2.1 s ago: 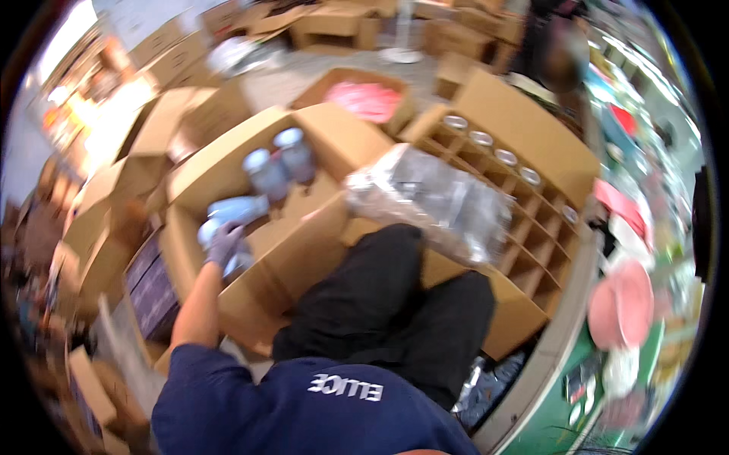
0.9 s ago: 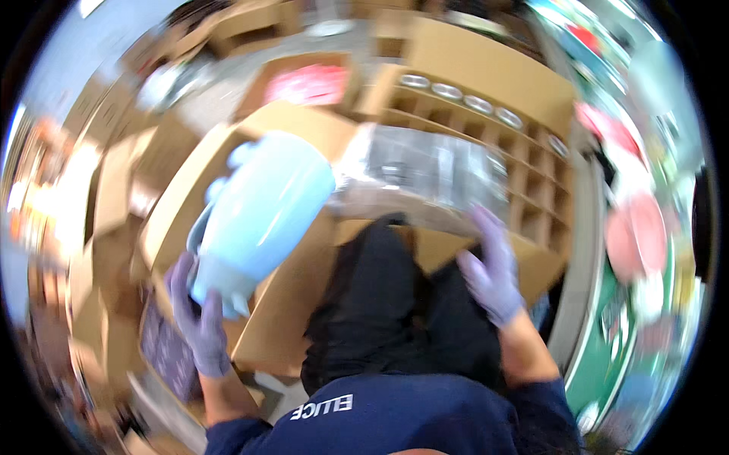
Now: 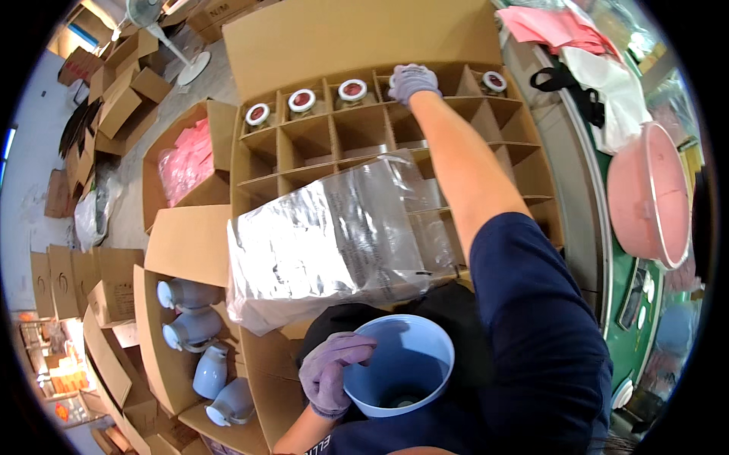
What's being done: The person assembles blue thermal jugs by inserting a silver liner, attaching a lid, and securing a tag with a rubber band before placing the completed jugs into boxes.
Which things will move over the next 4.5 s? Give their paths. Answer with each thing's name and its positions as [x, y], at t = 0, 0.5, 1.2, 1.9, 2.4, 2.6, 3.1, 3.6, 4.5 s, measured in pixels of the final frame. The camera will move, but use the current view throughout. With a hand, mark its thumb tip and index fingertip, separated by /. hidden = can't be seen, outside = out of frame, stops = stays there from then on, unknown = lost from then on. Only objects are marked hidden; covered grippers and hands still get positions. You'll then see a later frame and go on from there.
light blue thermal jug: [399, 366] outside [406, 429] [450, 408] [437, 406] [433, 399] [392, 409] [383, 401] [363, 403]
silver glass liner: [408, 91] [343, 309] [464, 315] hidden hidden hidden hidden hidden [326, 377]
left hand: [336, 362]/[365, 349] [403, 326]/[221, 225] [381, 452]/[339, 401] [359, 440]/[359, 394] outside/[361, 444] outside/[326, 425] [329, 430]/[315, 409] [373, 429]/[364, 370] [247, 428]/[233, 388]
right hand: [391, 88]/[400, 74] [352, 336]/[287, 216] [534, 308]/[495, 248] [517, 405]/[510, 361] [478, 389]/[471, 365] [497, 378]/[483, 356] [392, 415]/[390, 385] [504, 332]/[507, 322] [513, 334]/[517, 328]

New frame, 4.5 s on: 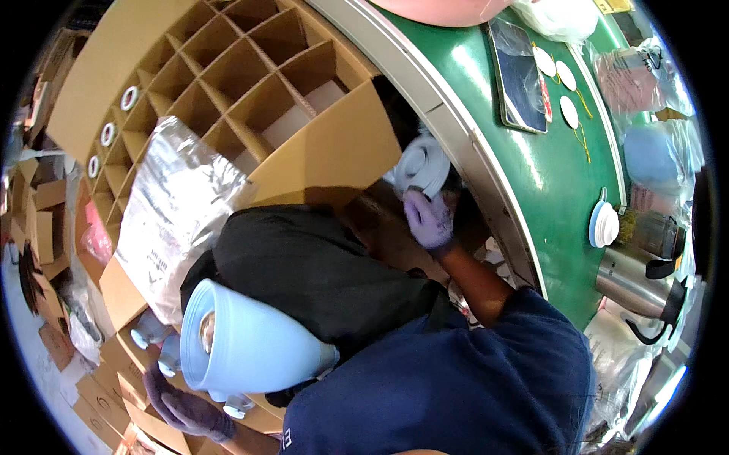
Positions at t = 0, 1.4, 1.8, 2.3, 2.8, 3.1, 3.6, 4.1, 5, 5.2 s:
light blue thermal jug: [256, 344] [253, 383] [271, 376] [271, 372] [273, 371] [278, 357] [282, 357] [273, 354] [273, 380] [263, 369]
grey round jug base lid: [421, 167] [198, 370] [217, 352] [204, 357] [198, 346] [207, 348] [214, 339] [205, 339] [215, 359] [208, 341]
left hand: [161, 397]/[146, 370] [193, 395]/[198, 359] [197, 374]/[194, 339] [178, 352]/[186, 308] [161, 333]/[151, 302] [186, 346]/[180, 309] [188, 334]/[173, 295] [164, 330]/[162, 286] [199, 344]/[185, 296] [189, 340]/[168, 294]
right hand: [406, 206]/[407, 198] [224, 381]/[215, 362] [206, 321]/[200, 317] [227, 353]/[203, 342] [254, 412]/[206, 397] [244, 408]/[182, 361] [245, 403]/[184, 363] [226, 382]/[171, 329] [242, 401]/[189, 343] [205, 338]/[166, 295]

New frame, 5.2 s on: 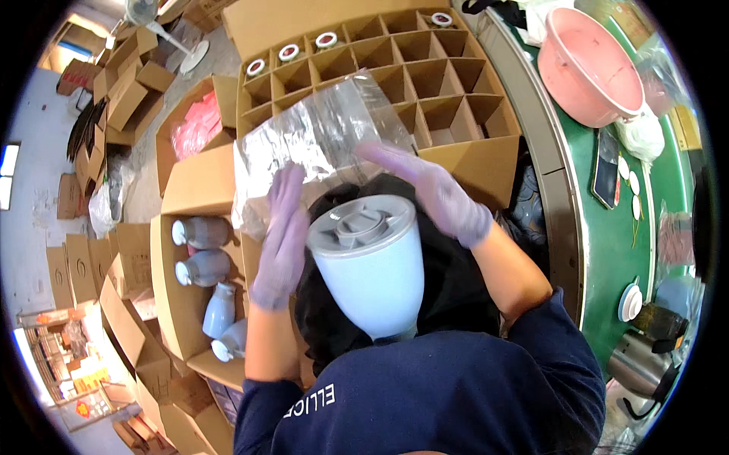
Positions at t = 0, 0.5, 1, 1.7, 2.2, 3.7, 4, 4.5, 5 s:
light blue thermal jug: [374, 284] [370, 282] [372, 297] [374, 342] [361, 257] [368, 284] [362, 273] stops
grey round jug base lid: [361, 225] [349, 228] [353, 250] [399, 339] [324, 196] [348, 221] [340, 221] stops
round tag with rubber band: [623, 167] [623, 167] [623, 167] [623, 167] [617, 160] [366, 384] [392, 369] [375, 340] [375, 340]
clear plastic bag: [319, 142] [319, 142] [319, 142] [319, 142] [319, 142] [319, 142] [319, 142] [316, 150] [274, 142]
left hand: [326, 222]/[329, 179] [315, 226]/[319, 180] [321, 241]/[352, 183] [387, 252]/[398, 225] [347, 314]/[335, 269] [376, 387]/[379, 376] [373, 375]/[376, 368] [241, 204]/[232, 215] [276, 188]/[244, 157]
right hand: [414, 198]/[364, 166] [382, 168]/[348, 157] [382, 235]/[364, 205] [437, 367]/[438, 354] [615, 166]/[619, 161] [377, 376]/[355, 357] [416, 365]/[406, 360] [463, 287]/[459, 292] [317, 167]/[317, 156]

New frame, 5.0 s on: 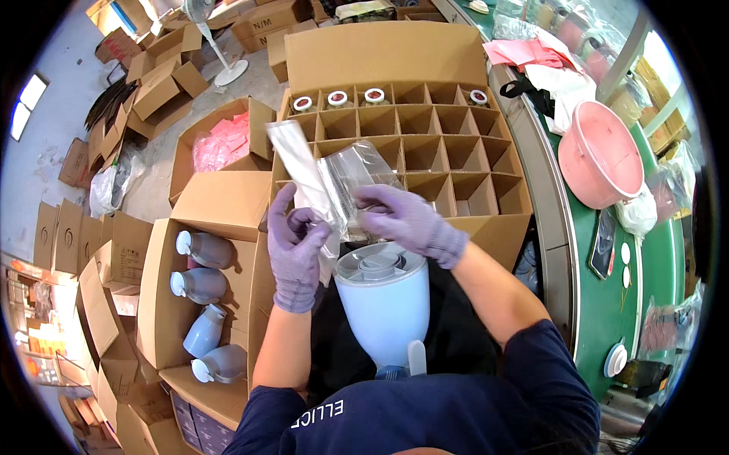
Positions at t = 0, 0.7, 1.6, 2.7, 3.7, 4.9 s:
clear plastic bag: [313, 182] [341, 169] [269, 171] [274, 241] [344, 195] [362, 273]
spare clear plastic bags: [370, 176] [423, 121] [508, 202] [501, 234] [520, 235] [520, 235]
left hand: [324, 226]/[294, 189] [279, 207]/[280, 195] [157, 212]/[170, 198] [250, 267]/[234, 246] [281, 220]/[275, 209] [345, 346]/[338, 331]
right hand: [368, 215]/[364, 204] [460, 149]/[456, 147] [480, 175]/[491, 163] [512, 191]/[513, 186] [432, 170]/[416, 154] [441, 323]/[447, 310]

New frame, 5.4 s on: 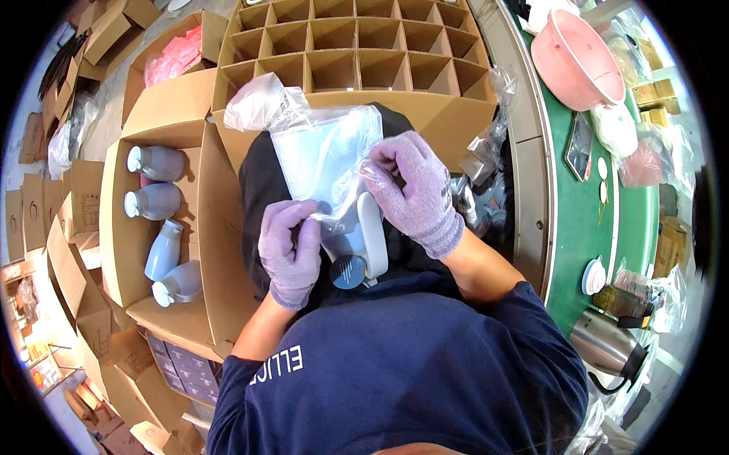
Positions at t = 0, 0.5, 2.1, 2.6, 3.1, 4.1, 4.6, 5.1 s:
light blue thermal jug: [333, 188] [334, 218] hidden hidden hidden hidden hidden hidden
clear plastic bag: [319, 154] [329, 205] hidden hidden hidden hidden hidden hidden
light blue thermal jug: [154, 201] [154, 201] [154, 201] [147, 172] [331, 123] [335, 162] stops
silver glass liner: outside outside outside outside outside outside outside [410, 42]
left hand: [309, 223]/[309, 211] [313, 331]/[315, 331] [169, 211]/[155, 218] [146, 182]/[144, 184] [280, 176]/[290, 156] [308, 24]/outside [350, 12]/outside [290, 153]/[280, 93]
right hand: [371, 180]/[379, 164] [406, 293]/[381, 282] unknown

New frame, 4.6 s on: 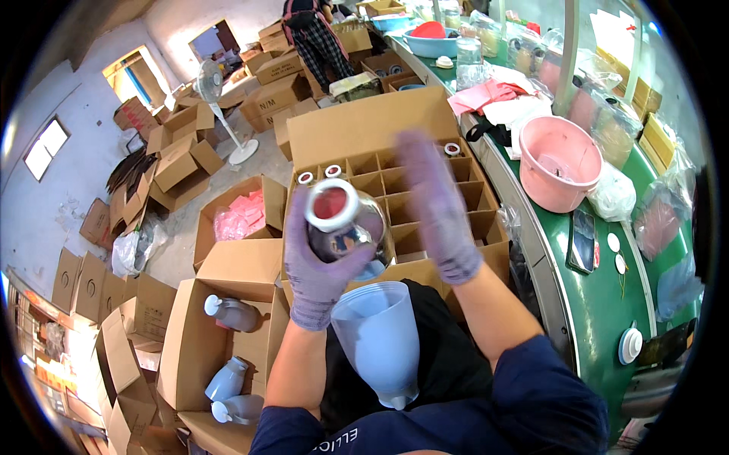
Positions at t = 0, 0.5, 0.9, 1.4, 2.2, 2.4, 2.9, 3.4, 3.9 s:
light blue thermal jug: [378, 341] [378, 341] [417, 361] [430, 353] [389, 344] [367, 352] [364, 349] [350, 351] [348, 347]
silver glass liner: [345, 227] [422, 235] [487, 316] [463, 320] [419, 325] hidden hidden hidden hidden
left hand: [365, 246]/[297, 186] [343, 329]/[335, 287] [355, 390]/[319, 347] [395, 369]/[373, 315] [354, 384]/[355, 377] [317, 325]/[320, 314] [342, 307]/[340, 304] [292, 324]/[289, 308] [291, 333]/[291, 317]
right hand: [397, 200]/[405, 141] [456, 207]/[434, 205] [492, 321]/[490, 290] [480, 362]/[473, 346] [424, 327]/[436, 326] [362, 316]/[364, 301] [522, 354]/[529, 351] [534, 348]/[539, 346] [525, 348]/[528, 344]

